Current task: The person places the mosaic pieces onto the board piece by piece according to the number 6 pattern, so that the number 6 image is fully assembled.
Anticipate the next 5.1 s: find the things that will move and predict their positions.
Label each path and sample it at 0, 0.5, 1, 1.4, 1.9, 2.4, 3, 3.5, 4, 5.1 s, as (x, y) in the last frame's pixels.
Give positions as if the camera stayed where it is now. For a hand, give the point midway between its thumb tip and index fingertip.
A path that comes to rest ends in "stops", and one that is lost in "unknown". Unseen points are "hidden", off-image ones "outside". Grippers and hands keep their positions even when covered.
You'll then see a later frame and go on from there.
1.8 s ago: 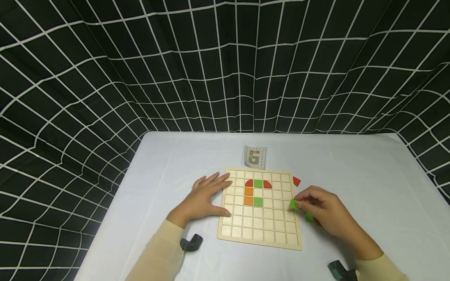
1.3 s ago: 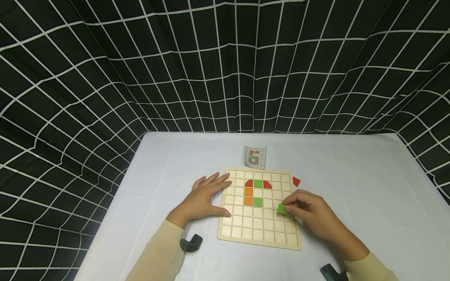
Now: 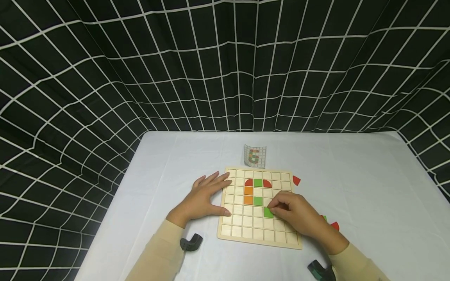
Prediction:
right hand: (274, 211) (274, 208) (274, 209) (276, 207) (280, 202) (291, 194) (304, 188) (312, 195) (311, 209) (313, 215)

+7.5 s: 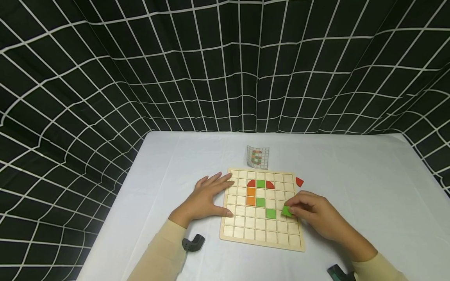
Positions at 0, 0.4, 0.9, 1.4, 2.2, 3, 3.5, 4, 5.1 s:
green square tile: (287, 212) (277, 209) (269, 205) (258, 205) (251, 210) stops
right hand: (291, 209) (282, 207) (274, 204) (263, 205) (255, 209) (255, 208) (259, 203) (265, 200) (293, 192)

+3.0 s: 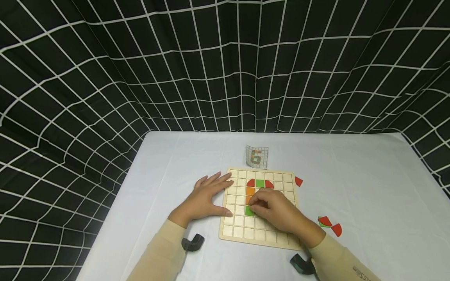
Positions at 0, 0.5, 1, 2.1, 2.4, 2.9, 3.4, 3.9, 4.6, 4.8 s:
green square tile: (323, 225) (323, 225) (323, 225) (323, 225) (323, 225) (323, 225) (323, 225) (323, 223) (324, 214) (324, 217)
red quarter-circle tile: (325, 221) (325, 221) (325, 221) (325, 221) (325, 221) (325, 221) (325, 221) (326, 217) (334, 212) (344, 245)
right hand: (254, 208) (258, 203) (265, 200) (292, 192) (304, 190) (318, 194) (322, 208) (325, 219) (325, 212) (327, 210)

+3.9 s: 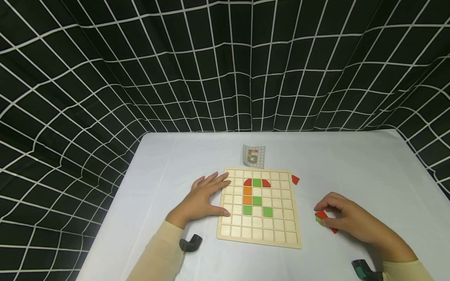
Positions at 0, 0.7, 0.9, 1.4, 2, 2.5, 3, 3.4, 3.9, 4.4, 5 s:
green square tile: (319, 220) (320, 212) (320, 214) (321, 210) (315, 207) (313, 206) (303, 209) (294, 211) (282, 210) (269, 213) (259, 220)
red quarter-circle tile: (321, 215) (329, 209) (339, 241) stops
right hand: (322, 217) (322, 209) (323, 207) (322, 204) (322, 207) (318, 205) (309, 207) (300, 208) (287, 208) (275, 212) (264, 217)

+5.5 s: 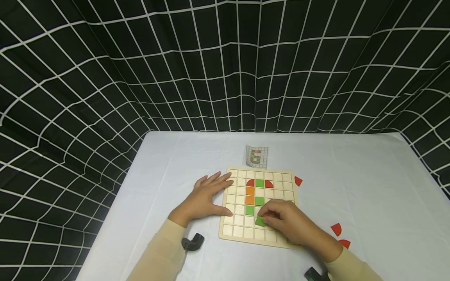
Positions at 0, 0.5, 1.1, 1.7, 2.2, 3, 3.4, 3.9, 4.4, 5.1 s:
red quarter-circle tile: (298, 180) (298, 180) (298, 180) (298, 180) (298, 180) (298, 180) (298, 180) (300, 183) (304, 185) (308, 188)
right hand: (265, 220) (264, 221) (267, 213) (278, 200) (288, 190) (303, 175) (302, 178) (303, 183) (309, 187) (309, 190)

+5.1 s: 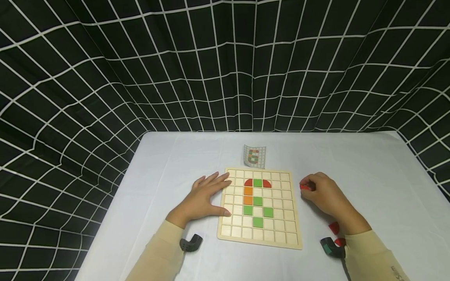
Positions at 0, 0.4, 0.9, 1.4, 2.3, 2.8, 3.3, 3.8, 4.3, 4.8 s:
red quarter-circle tile: (305, 187) (305, 188) (306, 188) (304, 188) (299, 187) (292, 189) (286, 190) (278, 195) (271, 200) (268, 201)
right hand: (307, 189) (308, 191) (308, 191) (305, 187) (303, 183) (297, 190) (291, 190) (283, 195) (275, 198) (273, 200)

